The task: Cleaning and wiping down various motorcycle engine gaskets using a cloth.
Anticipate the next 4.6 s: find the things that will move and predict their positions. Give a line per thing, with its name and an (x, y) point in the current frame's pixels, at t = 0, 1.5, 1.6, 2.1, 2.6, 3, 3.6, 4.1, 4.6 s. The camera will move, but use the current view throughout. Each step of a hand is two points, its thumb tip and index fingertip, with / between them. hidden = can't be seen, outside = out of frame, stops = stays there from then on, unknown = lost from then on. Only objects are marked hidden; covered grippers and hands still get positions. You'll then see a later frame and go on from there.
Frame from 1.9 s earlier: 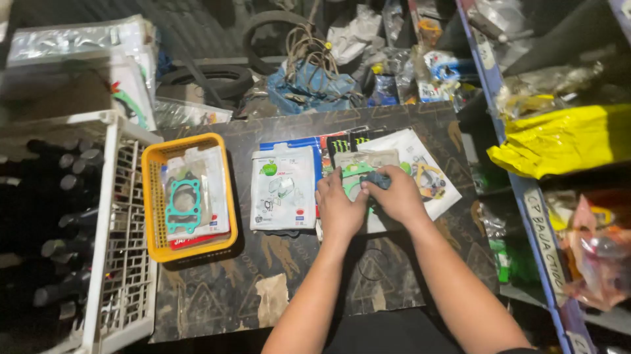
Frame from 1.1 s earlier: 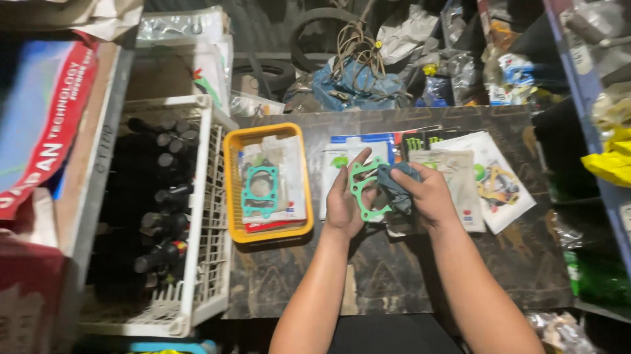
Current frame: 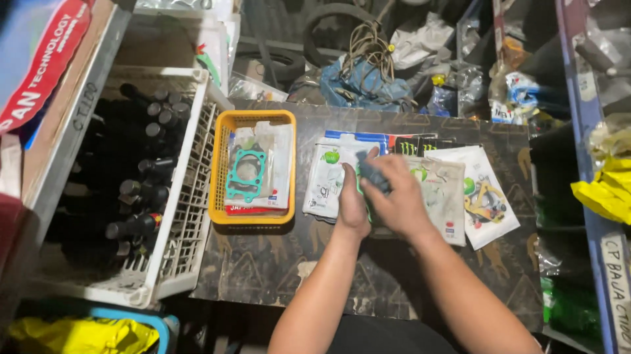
dark blue-gray cloth: (372, 173) (370, 186) (372, 175) (359, 192) (373, 182) (386, 196) (391, 198) (372, 179) (375, 176)
green and pale blue gasket: (363, 192) (358, 180) (359, 176) (342, 171) (338, 176) (365, 183) (383, 182) (349, 185) (354, 191)
left hand: (339, 162)/(372, 151) (326, 156)/(366, 145) (335, 160)/(363, 146) (318, 155)/(341, 135) (307, 154)/(338, 140) (337, 163)/(368, 147) (354, 168)/(381, 148) (324, 163)/(357, 147) (327, 172)/(359, 159)
right hand: (362, 184)/(365, 165) (362, 198)/(358, 183) (362, 185)/(363, 170) (358, 205)/(345, 185) (364, 188)/(365, 170) (389, 210)/(385, 187) (392, 216)/(383, 188) (364, 185)/(360, 166) (369, 188)/(371, 166)

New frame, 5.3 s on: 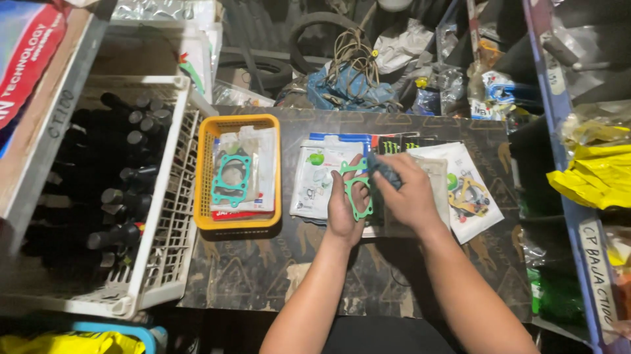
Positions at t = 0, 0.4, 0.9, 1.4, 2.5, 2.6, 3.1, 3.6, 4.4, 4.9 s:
dark blue-gray cloth: (384, 171) (362, 169) (355, 191) (407, 177) (349, 189) (353, 201) (380, 175) (343, 190) (356, 196) (346, 196)
green and pale blue gasket: (357, 188) (337, 189) (347, 184) (380, 196) (342, 180) (347, 177) (354, 183) (329, 180) (340, 174) (330, 171)
left hand: (329, 172)/(358, 157) (311, 169)/(342, 158) (324, 164)/(359, 158) (355, 177)/(386, 174) (320, 162)/(353, 153) (321, 162)/(353, 154) (329, 163)/(358, 151) (302, 156)/(334, 149) (307, 153)/(340, 143) (300, 151)/(334, 141)
right hand: (376, 178)/(372, 161) (356, 175)/(356, 158) (343, 200)/(339, 182) (399, 184)/(398, 166) (341, 196)/(336, 177) (349, 205)/(341, 189) (373, 183)/(368, 164) (347, 209)/(338, 186) (358, 210)/(348, 191) (343, 211)/(335, 187)

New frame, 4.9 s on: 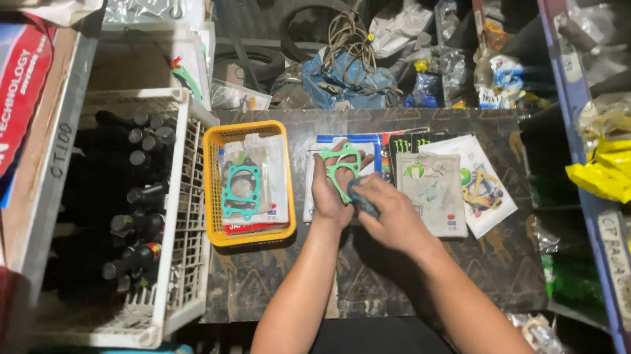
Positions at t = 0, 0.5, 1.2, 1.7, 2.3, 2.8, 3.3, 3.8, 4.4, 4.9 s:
dark blue-gray cloth: (362, 199) (356, 206) (403, 172) (366, 197) (373, 180) (389, 192) (388, 169) (366, 181) (408, 177) (392, 177)
green and pale blue gasket: (342, 172) (338, 172) (372, 175) (357, 171) (355, 198) (379, 179) (366, 187) (352, 190) (392, 194) (378, 195)
left hand: (310, 154)/(344, 141) (309, 154)/(337, 138) (348, 159)/(352, 142) (334, 162)/(357, 145) (338, 171)/(360, 155) (357, 169)/(384, 151) (342, 162)/(367, 149) (338, 161)/(363, 151) (375, 167)/(396, 155) (354, 163)/(381, 151)
right hand: (359, 214)/(350, 190) (351, 220)/(349, 197) (391, 185)/(394, 168) (360, 212)/(357, 192) (365, 187)/(364, 168) (380, 200)/(371, 185) (382, 175)/(380, 159) (358, 183)/(350, 171) (400, 185)/(397, 169) (387, 176)/(385, 164)

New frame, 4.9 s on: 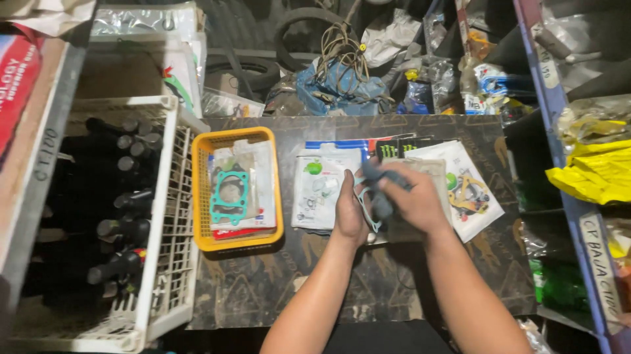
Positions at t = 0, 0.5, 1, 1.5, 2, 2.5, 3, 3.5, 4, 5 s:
dark blue-gray cloth: (382, 187) (362, 184) (397, 185) (363, 206) (348, 192) (369, 206) (383, 196) (350, 188) (370, 186) (331, 216)
green and pale blue gasket: (368, 205) (350, 203) (370, 195) (358, 186) (332, 197) (351, 189) (360, 196) (331, 190) (350, 190) (326, 191)
left hand: (345, 172)/(371, 162) (329, 171)/(350, 163) (343, 176)/(371, 162) (337, 177)/(360, 161) (315, 175)/(341, 161) (323, 168)/(354, 161) (332, 172)/(363, 161) (301, 165)/(334, 154) (328, 169)/(345, 162) (308, 174)/(339, 173)
right hand: (377, 186)/(375, 174) (355, 193)/(354, 177) (392, 194)/(392, 175) (359, 216)/(348, 198) (345, 198)/(343, 181) (366, 213)/(358, 196) (377, 203)/(367, 183) (351, 203)/(344, 173) (366, 195)/(364, 174) (327, 229)/(319, 204)

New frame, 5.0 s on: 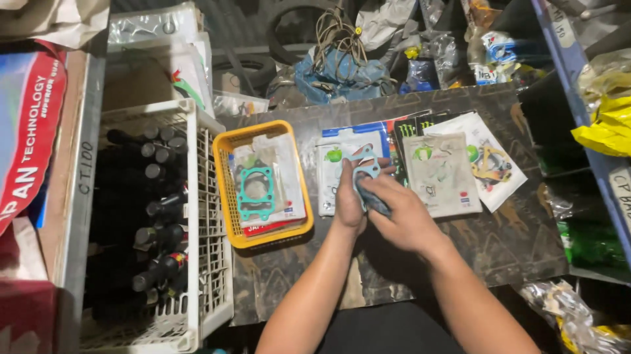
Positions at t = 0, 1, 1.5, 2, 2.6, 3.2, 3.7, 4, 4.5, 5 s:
dark blue-gray cloth: (373, 198) (403, 198) (375, 190) (380, 198) (418, 199) (398, 184) (385, 208) (437, 179) (443, 174) (322, 197)
green and pale blue gasket: (363, 174) (378, 180) (345, 179) (364, 173) (395, 176) (361, 186) (371, 174) (397, 183) (401, 182) (301, 181)
left hand: (343, 159)/(373, 154) (345, 168)/(377, 142) (322, 163)/(348, 142) (342, 164)/(365, 146) (373, 165)/(394, 144) (332, 169)/(360, 150) (347, 163)/(377, 145) (366, 166)/(395, 146) (369, 166)/(398, 147) (280, 181)/(241, 165)
right hand: (370, 211)/(359, 188) (403, 213)/(393, 192) (369, 198)/(363, 179) (373, 204)/(366, 187) (411, 207)/(402, 190) (397, 192)/(388, 173) (380, 212)/(371, 198) (435, 186)/(427, 168) (447, 183)/(433, 159) (313, 179)/(318, 183)

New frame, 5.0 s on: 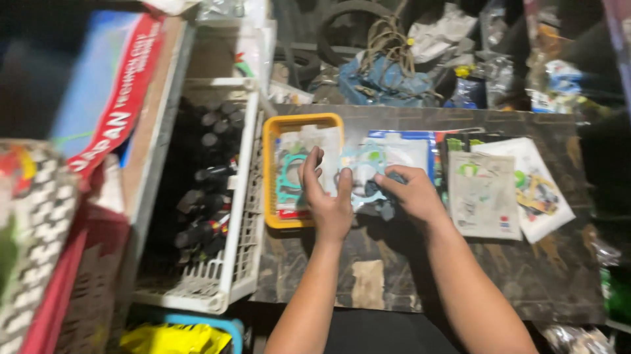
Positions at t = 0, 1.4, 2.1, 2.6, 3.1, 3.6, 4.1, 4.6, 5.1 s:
dark blue-gray cloth: (381, 197) (523, 200) (423, 195) (483, 179) (469, 164) (443, 191) (509, 165) (470, 166) (460, 179)
green and pale blue gasket: (363, 177) (324, 170) stops
beige gasket packet with green apple logo: (484, 195) (484, 198) (407, 192) (442, 207) (432, 196) (438, 197) (468, 204) (441, 198) (433, 197)
left hand: (351, 170)/(317, 147) (487, 190)/(460, 155) (387, 181)/(388, 163) (431, 194)/(426, 175) (414, 179)/(427, 170) (410, 178)/(424, 171) (461, 186)/(454, 179) (426, 182)/(431, 166) (417, 178)/(427, 165)
right hand: (376, 177)/(380, 182) (517, 197)/(528, 182) (428, 217)/(417, 194) (482, 210)/(492, 180) (454, 188)/(470, 162) (440, 217)/(442, 193) (495, 191)/(505, 166) (467, 197)/(467, 179) (450, 215)/(453, 188)

